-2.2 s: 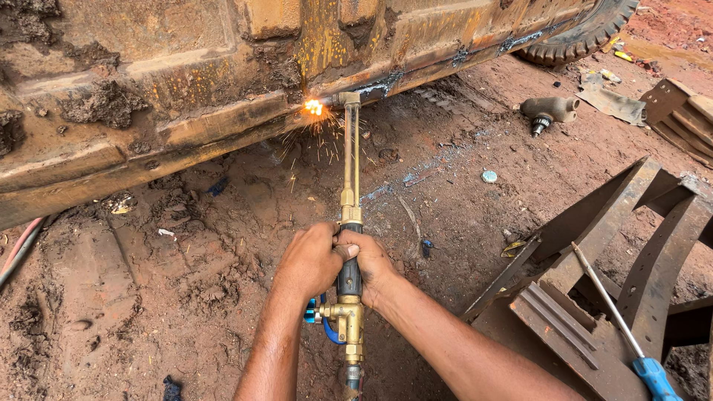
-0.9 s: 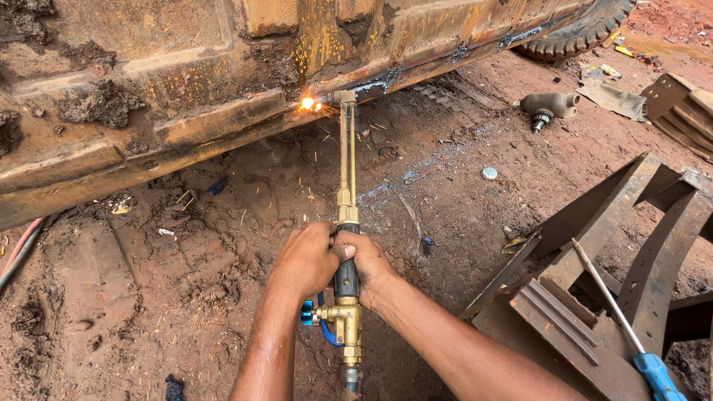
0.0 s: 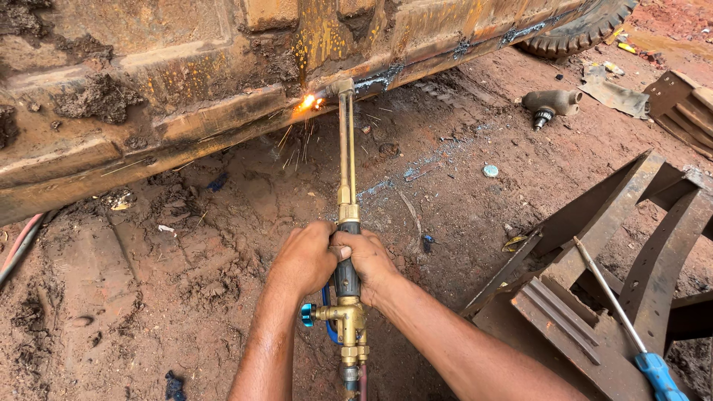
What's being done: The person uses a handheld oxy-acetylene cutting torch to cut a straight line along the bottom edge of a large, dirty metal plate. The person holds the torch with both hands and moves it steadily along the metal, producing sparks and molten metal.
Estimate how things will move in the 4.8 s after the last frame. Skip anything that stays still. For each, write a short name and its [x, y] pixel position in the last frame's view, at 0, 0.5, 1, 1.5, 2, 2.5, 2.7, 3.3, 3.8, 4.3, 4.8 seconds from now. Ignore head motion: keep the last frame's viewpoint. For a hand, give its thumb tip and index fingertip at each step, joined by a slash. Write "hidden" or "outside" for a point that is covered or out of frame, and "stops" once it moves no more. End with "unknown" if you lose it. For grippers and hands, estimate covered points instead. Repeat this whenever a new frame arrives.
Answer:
brass oxy-acetylene cutting torch: [349, 226] [350, 227] [350, 227] [351, 227] [351, 228] [351, 229] [350, 229] [351, 229] [352, 230] [370, 225] [382, 227]
left hand: [341, 249]/[335, 239] [343, 250]/[337, 237] [343, 250]/[336, 238] [343, 252]/[337, 243] [344, 253]/[337, 242] [341, 255]/[336, 245] [342, 254]/[337, 245] [341, 256]/[335, 249] [341, 257]/[337, 248] [357, 253]/[360, 235] [373, 248]/[364, 231]
right hand: [332, 241]/[335, 241] [334, 242]/[337, 242] [333, 242]/[337, 243] [332, 241]/[338, 244] [333, 242]/[338, 244] [334, 244]/[337, 245] [334, 244]/[338, 246] [333, 242]/[334, 245] [336, 244]/[336, 246] [355, 237]/[356, 236] [365, 239]/[371, 232]

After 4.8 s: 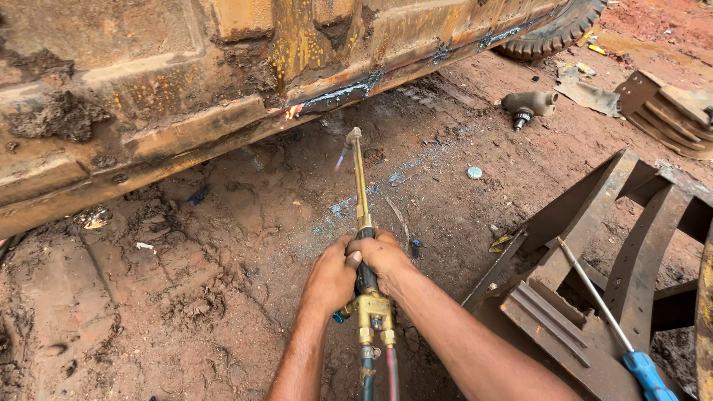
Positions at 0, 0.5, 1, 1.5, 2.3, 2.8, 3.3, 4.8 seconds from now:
brass oxy-acetylene cutting torch: [365, 233] [392, 175] [397, 204] [393, 165] [408, 232] [368, 246] [353, 230] [349, 229]
left hand: [357, 254]/[348, 238] [362, 230]/[347, 220] [355, 219]/[339, 214] [350, 224]/[333, 220] [343, 212]/[323, 208] [361, 228]/[348, 239] [366, 224]/[349, 220] [361, 223]/[347, 221]
right hand: [349, 246]/[355, 238] [375, 194]/[385, 179] [390, 230]/[391, 204] [375, 185]/[387, 168] [392, 261]/[402, 243] [355, 277]/[356, 247] [346, 241]/[341, 230] [342, 246]/[337, 234]

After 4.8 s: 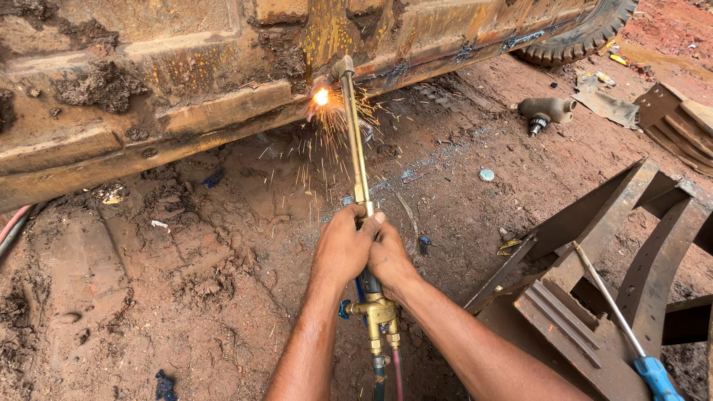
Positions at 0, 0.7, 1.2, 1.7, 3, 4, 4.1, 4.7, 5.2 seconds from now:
brass oxy-acetylene cutting torch: [365, 222] [361, 229] [363, 230] [355, 239] [342, 214] [353, 208] [359, 211] [359, 242] [380, 228]
left hand: [379, 215]/[364, 213] [376, 223]/[359, 228] [369, 225]/[362, 230] [361, 225]/[357, 238] [337, 194]/[348, 210] [348, 185]/[357, 205] [358, 191]/[363, 212] [357, 223]/[358, 226] [382, 222]/[371, 205]
right hand: [358, 238]/[352, 226] [355, 246]/[350, 225] [354, 261]/[353, 232] [351, 289]/[344, 240] [342, 256]/[353, 234] [352, 250]/[363, 209] [355, 252]/[360, 218] [361, 286]/[363, 222] [368, 262]/[370, 232]

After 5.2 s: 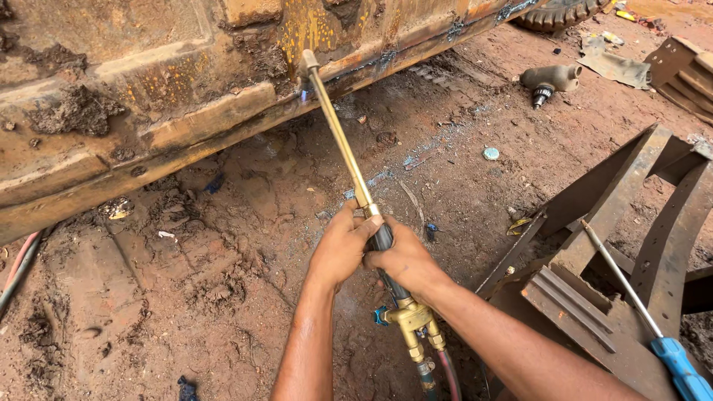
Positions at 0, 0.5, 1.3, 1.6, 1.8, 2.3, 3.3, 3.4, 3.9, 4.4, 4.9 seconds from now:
right hand: [366, 262]/[366, 230] [364, 248]/[361, 241] stops

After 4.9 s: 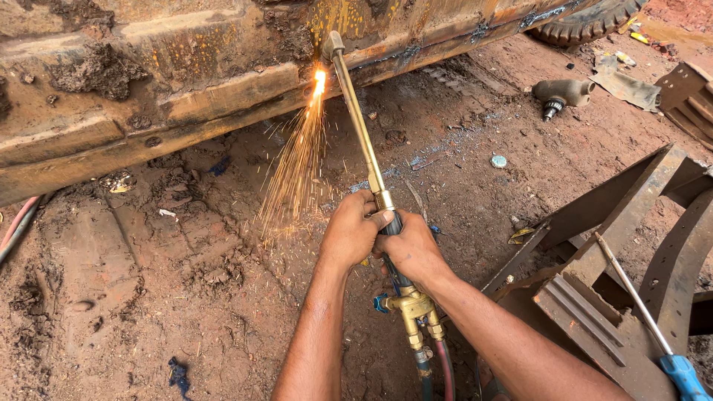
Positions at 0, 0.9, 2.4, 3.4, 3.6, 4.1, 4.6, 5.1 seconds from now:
left hand: [390, 215]/[383, 200] [389, 214]/[383, 203] [387, 215]/[373, 202] [386, 215]/[370, 202] [386, 215]/[370, 202] [385, 216]/[370, 205] [385, 216]/[367, 200] [385, 215]/[365, 199]

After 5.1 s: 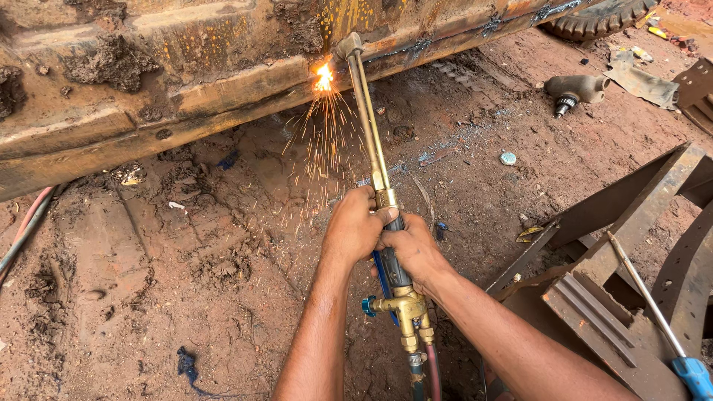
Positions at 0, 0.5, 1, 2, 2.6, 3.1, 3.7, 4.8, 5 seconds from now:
left hand: [394, 210]/[374, 194] [395, 211]/[377, 199] [395, 210]/[380, 202] [395, 209]/[383, 203] [394, 211]/[382, 206] [394, 210]/[381, 205] [393, 211]/[379, 208] stops

